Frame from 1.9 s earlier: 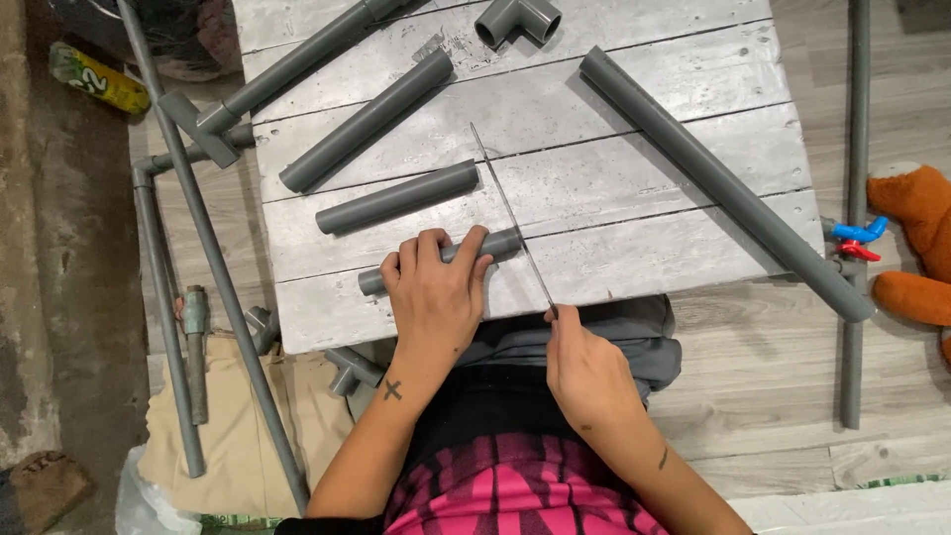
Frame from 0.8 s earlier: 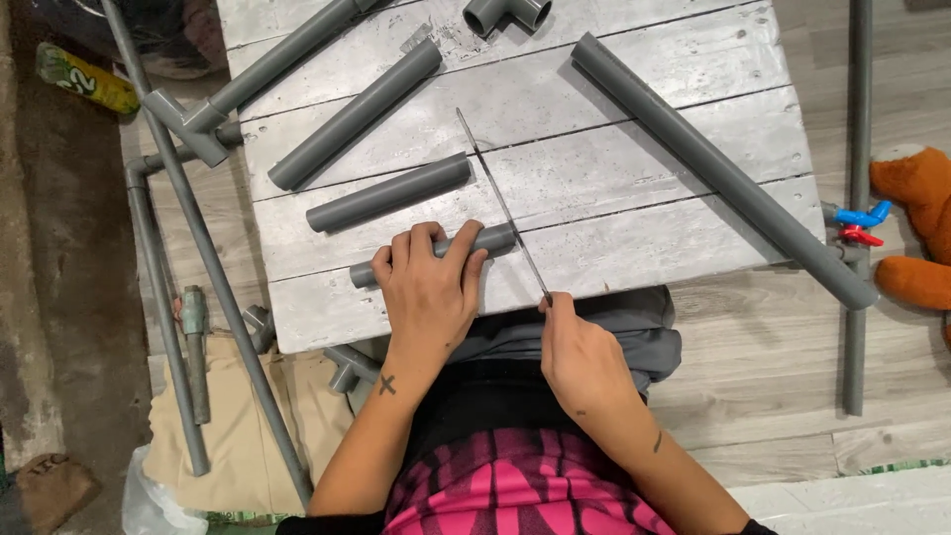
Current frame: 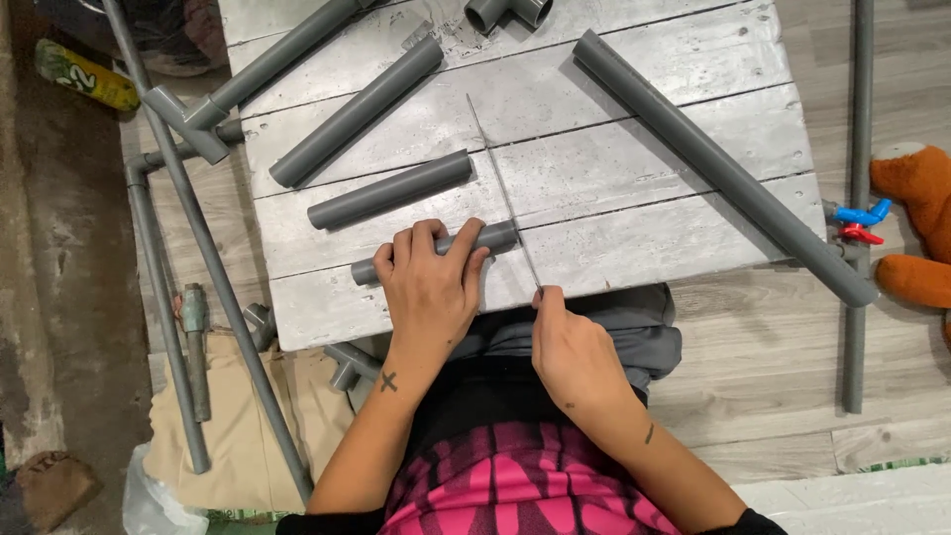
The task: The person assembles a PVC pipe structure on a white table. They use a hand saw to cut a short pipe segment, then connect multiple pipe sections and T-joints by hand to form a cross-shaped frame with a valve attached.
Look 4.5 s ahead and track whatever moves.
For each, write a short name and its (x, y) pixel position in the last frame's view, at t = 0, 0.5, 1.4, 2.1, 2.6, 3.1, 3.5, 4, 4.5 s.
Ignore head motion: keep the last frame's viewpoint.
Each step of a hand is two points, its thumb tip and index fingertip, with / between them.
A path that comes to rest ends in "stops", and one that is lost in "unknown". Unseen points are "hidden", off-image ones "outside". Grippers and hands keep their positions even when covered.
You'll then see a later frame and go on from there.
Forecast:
hand saw with black handle: (511, 214) (511, 206) (510, 213) (507, 205) (499, 198) (484, 194) (477, 190) (485, 210) (478, 183)
right hand: (542, 312)/(539, 305) (538, 311)/(535, 304) (539, 315)/(538, 313) (537, 312)/(534, 308) (525, 307)/(521, 304) (518, 293)/(512, 283) (518, 286)/(511, 276) (521, 309)/(516, 301) (515, 278)/(509, 274)

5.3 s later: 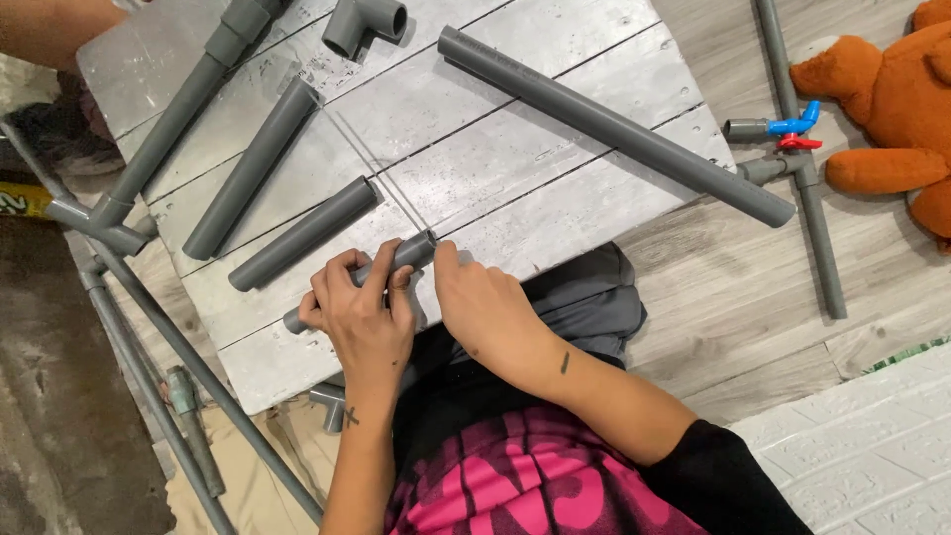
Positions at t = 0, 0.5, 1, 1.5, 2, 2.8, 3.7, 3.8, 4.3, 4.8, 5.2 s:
hand saw with black handle: (394, 199) (399, 202) (424, 226) (438, 237) (431, 222) (424, 212) (355, 320) (357, 321) (434, 213) (620, 96) (567, 7)
short gray PVC pipe with sawn end: (360, 282) (360, 281) (360, 280) (362, 281) (361, 282) (374, 301) (414, 309) (403, 309) (312, 336) (257, 322) (309, 318)
left hand: (413, 258)/(399, 243) (412, 256)/(397, 240) (414, 256)/(400, 240) (414, 258)/(401, 240) (416, 259)/(400, 241) (418, 310)/(405, 264) (428, 319)/(427, 290) (416, 316)/(411, 290) (332, 353)/(316, 308) (296, 317)/(237, 319) (324, 315)/(264, 324)
right hand: (458, 279)/(454, 272) (463, 286)/(460, 275) (483, 313)/(479, 294) (497, 308)/(494, 306) (487, 293)/(490, 294) (506, 279)/(513, 258) (469, 353)/(469, 324) (470, 354)/(472, 328) (509, 280)/(517, 256) (655, 184)/(663, 132) (621, 62)/(616, 18)

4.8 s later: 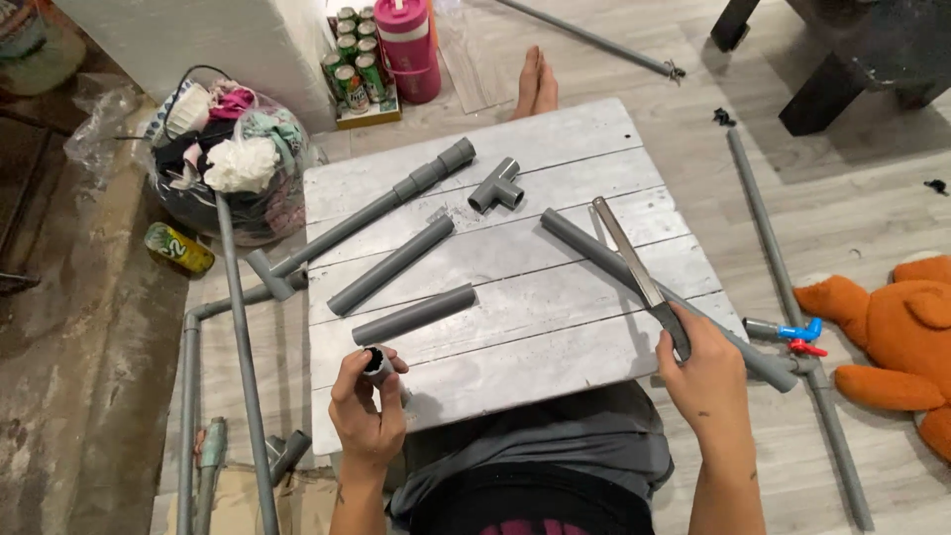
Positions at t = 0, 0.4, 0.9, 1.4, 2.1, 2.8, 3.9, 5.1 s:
hand saw with black handle: (642, 276) (609, 224) stops
short gray PVC pipe with sawn end: (374, 366) (396, 382) (481, 377) (497, 356) (546, 308) (526, 330) (517, 377) (502, 402)
gray PVC T-joint: (496, 187) (496, 187) (496, 187) (496, 187) (491, 190) (430, 309) (396, 385) (381, 373)
left hand: (395, 374)/(370, 355) (403, 386)/(369, 374) (462, 374)/(424, 360) (418, 371)/(413, 359) (505, 210)/(480, 173) (415, 309)/(426, 276) (382, 384)/(403, 356) (384, 357)/(374, 324)
right hand: (666, 338)/(671, 304) (642, 260)/(640, 236) (511, 407)/(490, 385) (519, 383)/(505, 361) (561, 339)/(544, 323) (541, 358)/(534, 336) (538, 389)/(522, 363) (500, 423)/(488, 391)

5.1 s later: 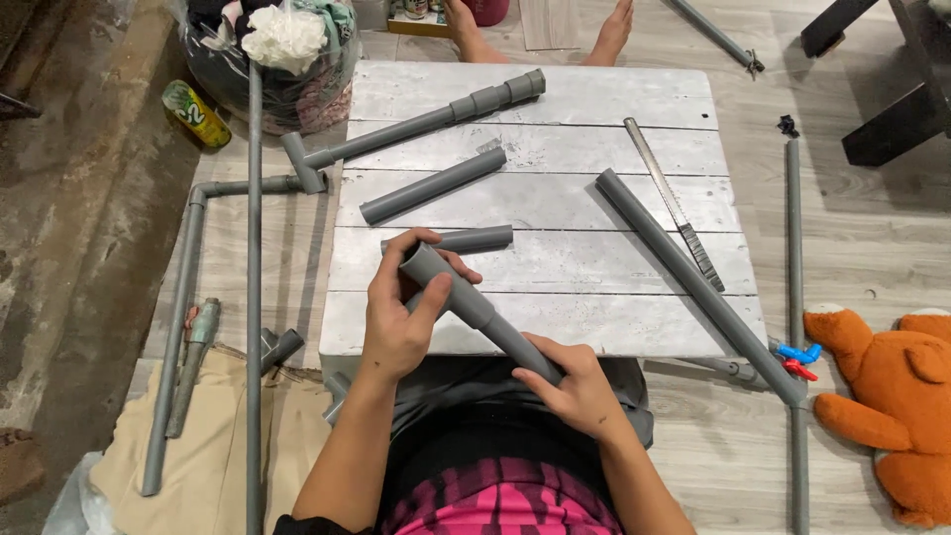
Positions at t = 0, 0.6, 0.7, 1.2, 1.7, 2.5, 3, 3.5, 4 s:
short gray PVC pipe with sawn end: (526, 354) (554, 324) (568, 307) (586, 318) (593, 314) (579, 369) (583, 362) (398, 269) (337, 306)
gray PVC T-joint: (449, 287) (504, 237) (537, 211) (554, 225) (564, 217) (631, 294) (613, 293) (396, 191) (446, 261)
left hand: (447, 274)/(440, 238) (472, 325)/(514, 291) (597, 495)/(631, 490) (598, 457)/(573, 474) (607, 485)/(635, 485) (669, 295)/(620, 292) (652, 327)/(617, 239) (428, 247)/(427, 241) (407, 297)/(409, 266)
right hand: (519, 373)/(513, 340) (546, 355)/(537, 328) (555, 338)/(547, 312) (575, 342)/(574, 308) (574, 344)/(576, 310) (544, 363)/(553, 352) (550, 356)/(560, 348) (512, 297)/(506, 268) (509, 275)/(491, 243)

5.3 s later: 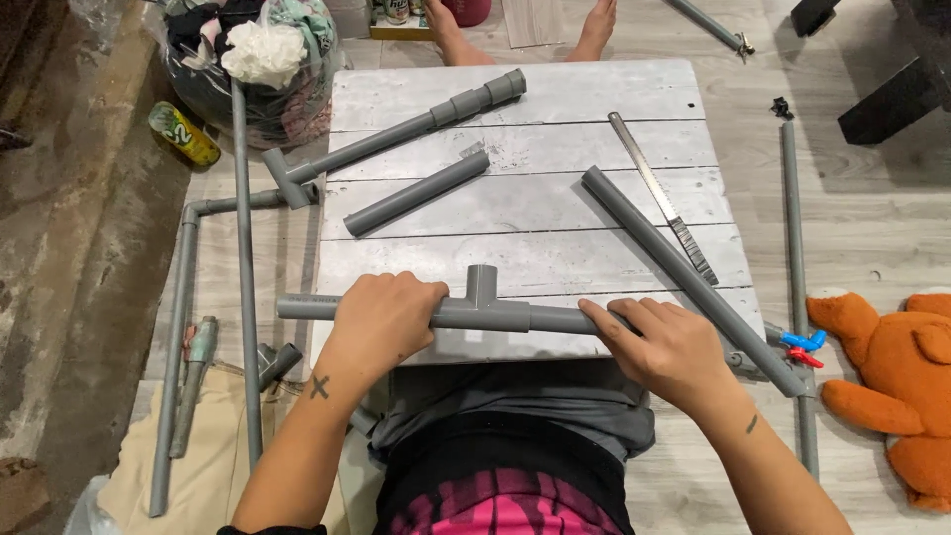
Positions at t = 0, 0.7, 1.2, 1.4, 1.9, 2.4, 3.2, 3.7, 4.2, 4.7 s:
short gray PVC pipe with sawn end: (357, 309) (501, 74) (761, 112) (677, 185) (696, 231) (699, 287) (673, 227) (519, 196) (395, 257) (355, 288)
short gray PVC pipe: (594, 321) (638, 293) (637, 345) (637, 383) (631, 394) hidden hidden (610, 334) (544, 364) (555, 366)
short gray PVC pipe: (416, 193) (416, 193) (451, 216) (471, 268) (505, 325) (516, 352) (497, 331) (449, 317) (371, 347) (359, 358)
gray PVC T-joint: (481, 308) (581, 210) (658, 277) (639, 312) (642, 341) (645, 362) (629, 341) (567, 300) (496, 333) (495, 344)
left hand: (408, 318)/(430, 297) (400, 197)/(374, 156) (430, 244)/(425, 215) (448, 288)/(443, 258) (475, 334)/(479, 307) (496, 365)/(468, 357) (457, 323)/(440, 322) (431, 311)/(397, 331) (502, 377)/(511, 327) (502, 385)/(505, 335)
right hand: (604, 319)/(584, 300) (622, 306)/(628, 272) (627, 339)/(662, 274) (603, 344)/(628, 283) (619, 348)/(615, 315) (607, 381)/(611, 341) (578, 356)/(597, 317) (574, 340)/(585, 342) (524, 371)/(532, 360) (536, 351)/(546, 365)

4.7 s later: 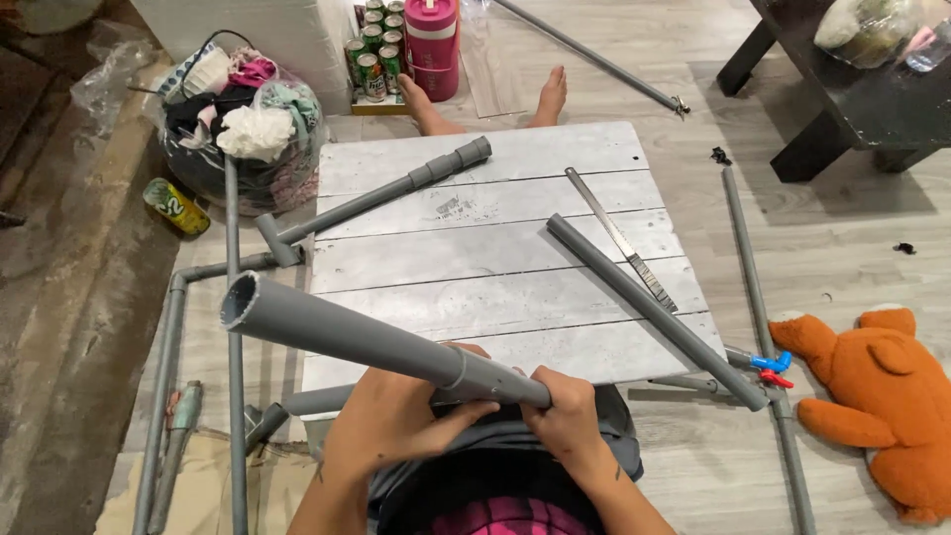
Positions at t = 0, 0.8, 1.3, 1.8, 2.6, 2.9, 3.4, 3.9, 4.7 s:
short gray PVC pipe with sawn end: (345, 333) (421, 353) (450, 454) (400, 451) (308, 316) (305, 294) (308, 247) (321, 254) (322, 260)
short gray PVC pipe: (535, 394) (525, 403) hidden hidden (486, 419) (411, 466) (380, 478) (371, 482) (368, 494)
short gray PVC pipe: (349, 398) (333, 400) (344, 365) (398, 312) (466, 252) (442, 290) (469, 347) (477, 356) (486, 381)
gray PVC T-joint: (478, 377) (496, 392) hidden hidden (382, 360) (347, 358) (349, 368) (349, 369) (349, 383)
blue and red valve: (767, 367) (767, 367) (767, 367) (767, 367) (767, 367) (767, 367) (780, 375) (917, 413) (671, 371)
left hand: (485, 413)/(483, 364) (520, 381)/(509, 354) (547, 420)/(507, 433) (549, 465)/(497, 452) (421, 376)/(383, 306) (354, 353)/(359, 322) (344, 364)/(370, 345) (349, 366)/(381, 348) (350, 384)/(384, 356)
right hand: (520, 384)/(531, 397) (495, 397)/(508, 403) unknown

